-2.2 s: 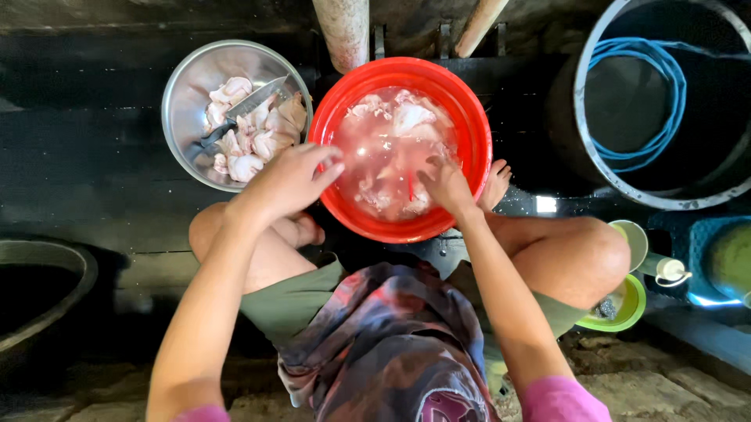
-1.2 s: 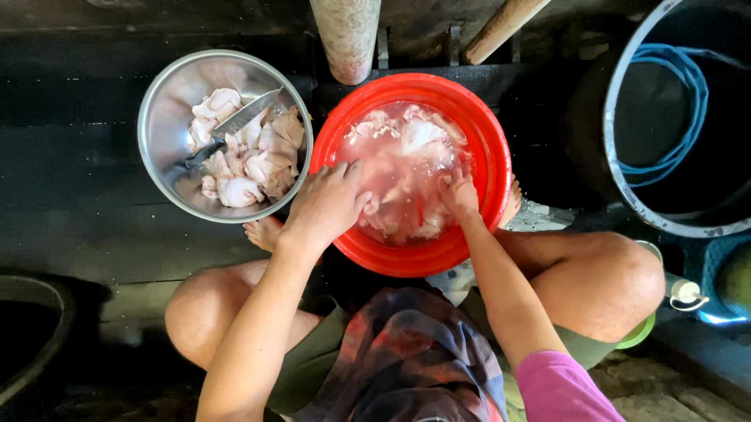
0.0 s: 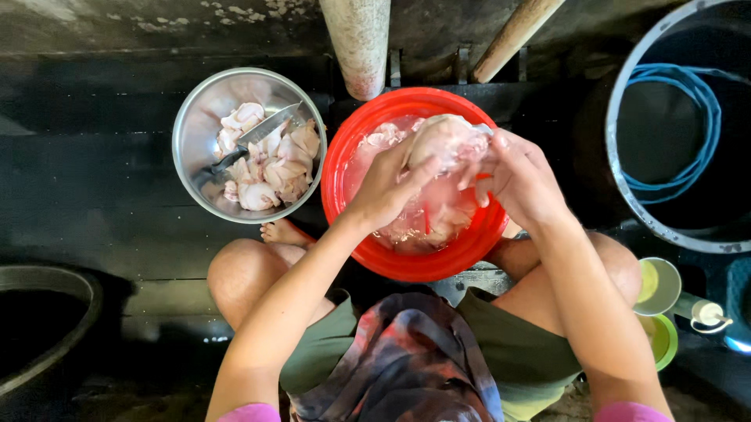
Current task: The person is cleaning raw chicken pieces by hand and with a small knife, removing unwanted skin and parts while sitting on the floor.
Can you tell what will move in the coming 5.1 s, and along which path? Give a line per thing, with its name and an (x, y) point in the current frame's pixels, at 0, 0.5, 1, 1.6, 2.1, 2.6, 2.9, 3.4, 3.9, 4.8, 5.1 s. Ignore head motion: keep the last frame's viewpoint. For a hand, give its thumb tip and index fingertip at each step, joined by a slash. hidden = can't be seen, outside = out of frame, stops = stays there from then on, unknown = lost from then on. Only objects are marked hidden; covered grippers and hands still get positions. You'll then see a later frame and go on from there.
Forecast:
raw chicken thigh piece: (446, 143) (463, 153) (463, 152) (478, 156) (529, 189) (628, 221) (622, 224) (623, 240) (623, 242) (635, 236) (640, 239)
small red-handled knife: (426, 219) (426, 219) (426, 219) (426, 219) (426, 219) (426, 219) (521, 236) (658, 259) (747, 271) (741, 252) (737, 249)
left hand: (451, 166)/(448, 133) (454, 156)/(464, 156) (471, 154)/(467, 142) (505, 160)/(482, 149) (551, 185)/(526, 181) (625, 217)/(619, 198) (627, 220)/(624, 205) (621, 236)/(621, 226) (624, 239)/(619, 231) (647, 238)/(625, 224) (656, 241)/(632, 227)
right hand: (492, 136)/(465, 152) (487, 161)/(502, 134) (486, 157)/(492, 134) (510, 163)/(517, 144) (579, 164)/(569, 146) (534, 178)/(536, 171) (527, 208)/(529, 207) (580, 222)/(581, 213) (715, 224)/(702, 221) (726, 229)/(710, 223) (727, 232)/(713, 227)

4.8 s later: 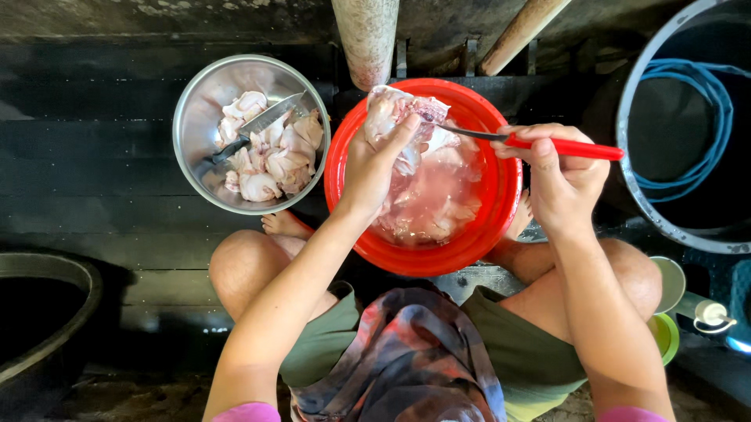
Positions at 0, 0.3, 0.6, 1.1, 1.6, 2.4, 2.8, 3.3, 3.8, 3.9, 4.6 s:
raw chicken thigh piece: (402, 122) (422, 146) (447, 173) (472, 214) (501, 248) (541, 305) (555, 330) (548, 325) (556, 339) (557, 341) (568, 353)
small red-handled knife: (528, 142) (540, 161) (557, 190) (575, 223) (591, 253) (646, 315) (587, 313) (572, 303) (580, 309) (577, 309) (590, 320)
left hand: (406, 113)/(398, 105) (433, 142)/(422, 130) (460, 171)/(447, 158) (481, 213)/(469, 200) (509, 247)/(496, 235) (541, 306)/(532, 289) (564, 335)/(550, 317) (566, 332)/(543, 307) (571, 342)/(552, 323) (572, 344)/(554, 327) (585, 360)/(563, 340)
right hand: (541, 140)/(524, 135) (549, 158)/(533, 152) (562, 187)/(550, 181) (585, 224)/(570, 218) (598, 252)/(586, 247) (673, 313)/(645, 309) (573, 333)/(578, 327) (569, 315)/(575, 323) (575, 337)/(587, 340) (575, 336)/(584, 340) (589, 345)/(590, 350)

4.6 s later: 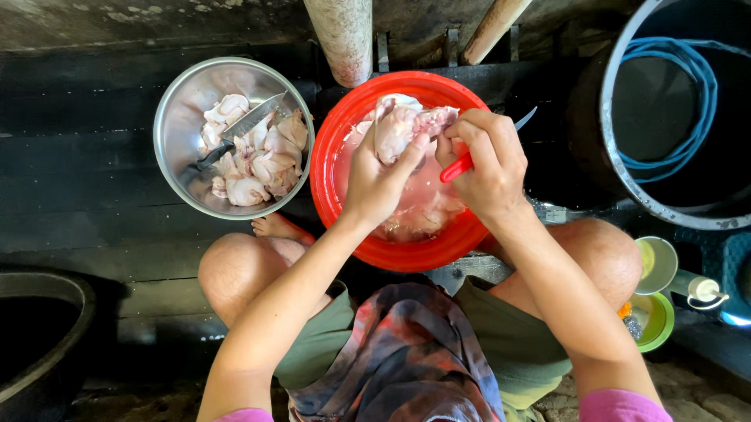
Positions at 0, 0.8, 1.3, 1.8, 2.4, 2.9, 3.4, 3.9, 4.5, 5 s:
raw chicken thigh piece: (408, 129) (431, 203) (436, 215) (439, 237) (448, 242) (444, 234) (454, 268) (447, 259) (443, 269) (438, 262)
small red-handled knife: (481, 150) (494, 201) (515, 219) (584, 232) (512, 270) (506, 270) (509, 274) hidden hidden (506, 290)
left hand: (429, 137)/(414, 118) (428, 201)/(422, 179) (424, 210)/(421, 186) (435, 240)/(431, 214) (459, 250)/(449, 241) (447, 247)/(445, 237) (459, 270)/(458, 265) (448, 266)/(453, 271) (445, 275)/(444, 274) (437, 269)/(435, 272)
right hand: (449, 126)/(448, 131) (473, 205)/(468, 194) (522, 207)/(504, 206) (605, 262)/(570, 240) (507, 267)/(496, 247) (496, 264)/(493, 244) (502, 268)/(496, 251) (513, 274)/(509, 224) (482, 276)/(470, 264) (496, 274)/(479, 263)

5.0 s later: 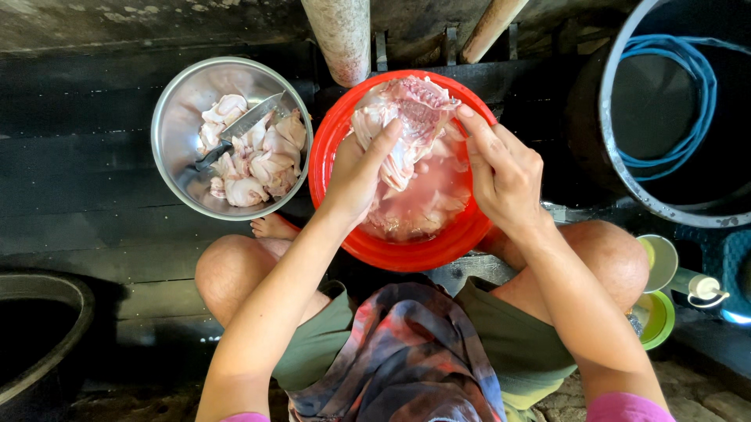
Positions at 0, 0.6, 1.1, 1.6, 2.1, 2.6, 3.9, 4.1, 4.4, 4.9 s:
raw chicken thigh piece: (404, 124) (401, 123) (402, 125) (405, 125) (392, 119) (405, 129) (409, 136) (410, 136) (404, 128) (381, 115)
small red-handled knife: (483, 161) (480, 140) (467, 158) (491, 145) (489, 148) (469, 144) hidden hidden (517, 114) (469, 159)
left hand: (400, 127)/(398, 146) (401, 129)/(395, 156) (401, 136)/(401, 139) (411, 123)/(407, 144) (402, 130)/(390, 148) (403, 130)/(399, 149) (415, 130)/(407, 162) (417, 136)/(406, 166) (406, 136)/(404, 171) (394, 130)/(379, 146)
right hand: (474, 139)/(454, 109) (483, 138)/(477, 95) (450, 147)/(443, 113) (480, 139)/(458, 118) (488, 144)/(449, 126) (473, 137)/(465, 97) (457, 144)/(449, 116) (476, 132)/(471, 103) (518, 107)/(511, 73) (471, 144)/(448, 131)

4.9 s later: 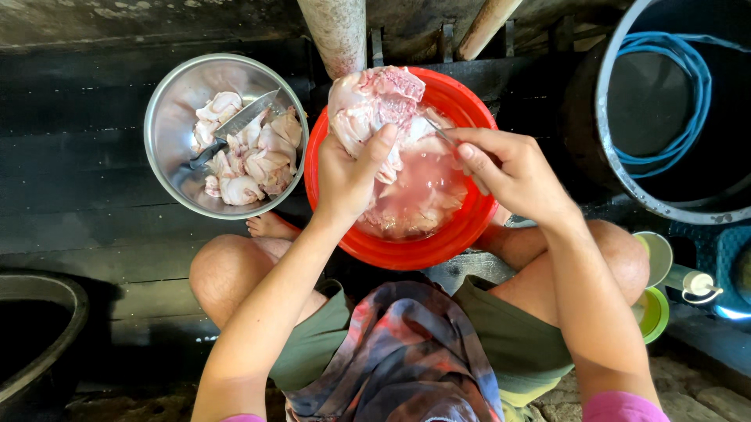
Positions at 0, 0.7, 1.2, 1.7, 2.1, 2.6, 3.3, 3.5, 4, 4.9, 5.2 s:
raw chicken thigh piece: (375, 114) (367, 113) (400, 126) (406, 136) stops
small red-handled knife: (465, 158) (484, 140) (531, 157) (525, 162) (531, 158) (538, 156) (548, 151) (540, 158) stops
left hand: (389, 130)/(373, 145) (356, 126)/(355, 143) (411, 143)/(399, 167) (417, 150)/(405, 176) (417, 152)/(406, 180) (415, 154)/(403, 180) (413, 153)/(398, 178) (409, 148)/(396, 175) (398, 152)/(391, 173) (395, 147)/(390, 171) (392, 145)/(389, 172)
right hand: (467, 143)/(443, 130) (503, 152)/(474, 126) (545, 162)/(495, 146) (522, 171)/(481, 148) (527, 162)/(485, 146) (537, 158)/(494, 141) (550, 154)/(503, 143) (540, 157)/(499, 149) (540, 160)/(498, 151) (531, 162)/(493, 153) (531, 160)/(491, 156)

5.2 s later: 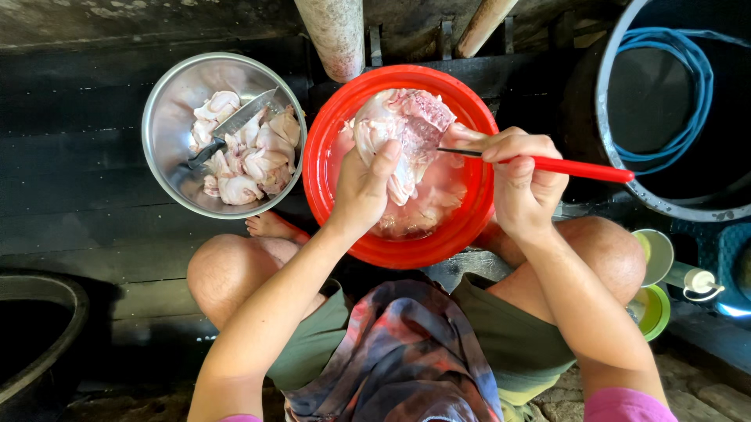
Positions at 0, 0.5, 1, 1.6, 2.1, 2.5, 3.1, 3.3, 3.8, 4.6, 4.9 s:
raw chicken thigh piece: (402, 136) (394, 128) (383, 121) (388, 130) (389, 133) (390, 135) (415, 145) (414, 147) (420, 156) (415, 154) (412, 150)
small red-handled knife: (534, 162) (530, 120) (426, 160) (440, 145) (463, 122) (534, 150) (488, 177) (480, 183) (489, 179) (491, 189) (485, 177)
left hand: (389, 144)/(386, 171) (372, 131)/(390, 151) (369, 126)/(392, 130) (370, 140)/(390, 131) (347, 136)/(377, 139) (389, 164)/(393, 178) (429, 174)/(416, 199) (424, 173)/(414, 197) (429, 183)/(416, 205) (431, 178)/(427, 157) (417, 165)/(419, 142)
right hand: (527, 160)/(487, 156) (555, 108)/(496, 103) (414, 154)/(414, 174) (412, 180)/(421, 180) (451, 135)/(460, 154) (541, 138)/(504, 134) (444, 152)/(443, 139) (434, 145)/(438, 140) (451, 143)/(450, 144) (433, 162)/(443, 148) (439, 161)/(447, 147)

